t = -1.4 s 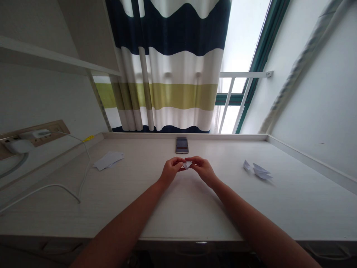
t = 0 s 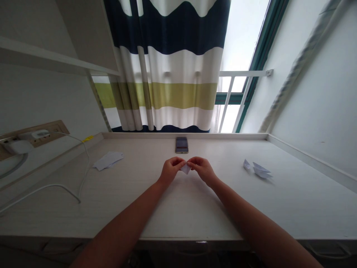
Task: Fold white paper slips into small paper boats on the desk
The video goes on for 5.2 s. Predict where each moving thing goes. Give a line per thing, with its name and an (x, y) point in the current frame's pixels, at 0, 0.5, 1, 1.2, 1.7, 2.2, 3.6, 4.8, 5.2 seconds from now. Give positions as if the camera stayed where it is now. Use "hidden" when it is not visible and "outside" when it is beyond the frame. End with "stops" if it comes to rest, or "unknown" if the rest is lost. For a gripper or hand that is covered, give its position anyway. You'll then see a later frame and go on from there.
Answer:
small folded white paper slip: (186, 168) (185, 165) (186, 162) (185, 162) (186, 165) (186, 165) (185, 160) (185, 167) (185, 168)

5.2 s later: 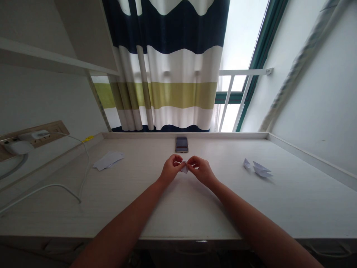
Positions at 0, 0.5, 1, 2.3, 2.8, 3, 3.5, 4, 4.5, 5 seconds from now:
small folded white paper slip: (185, 167) (186, 167) (187, 166) (186, 160) stops

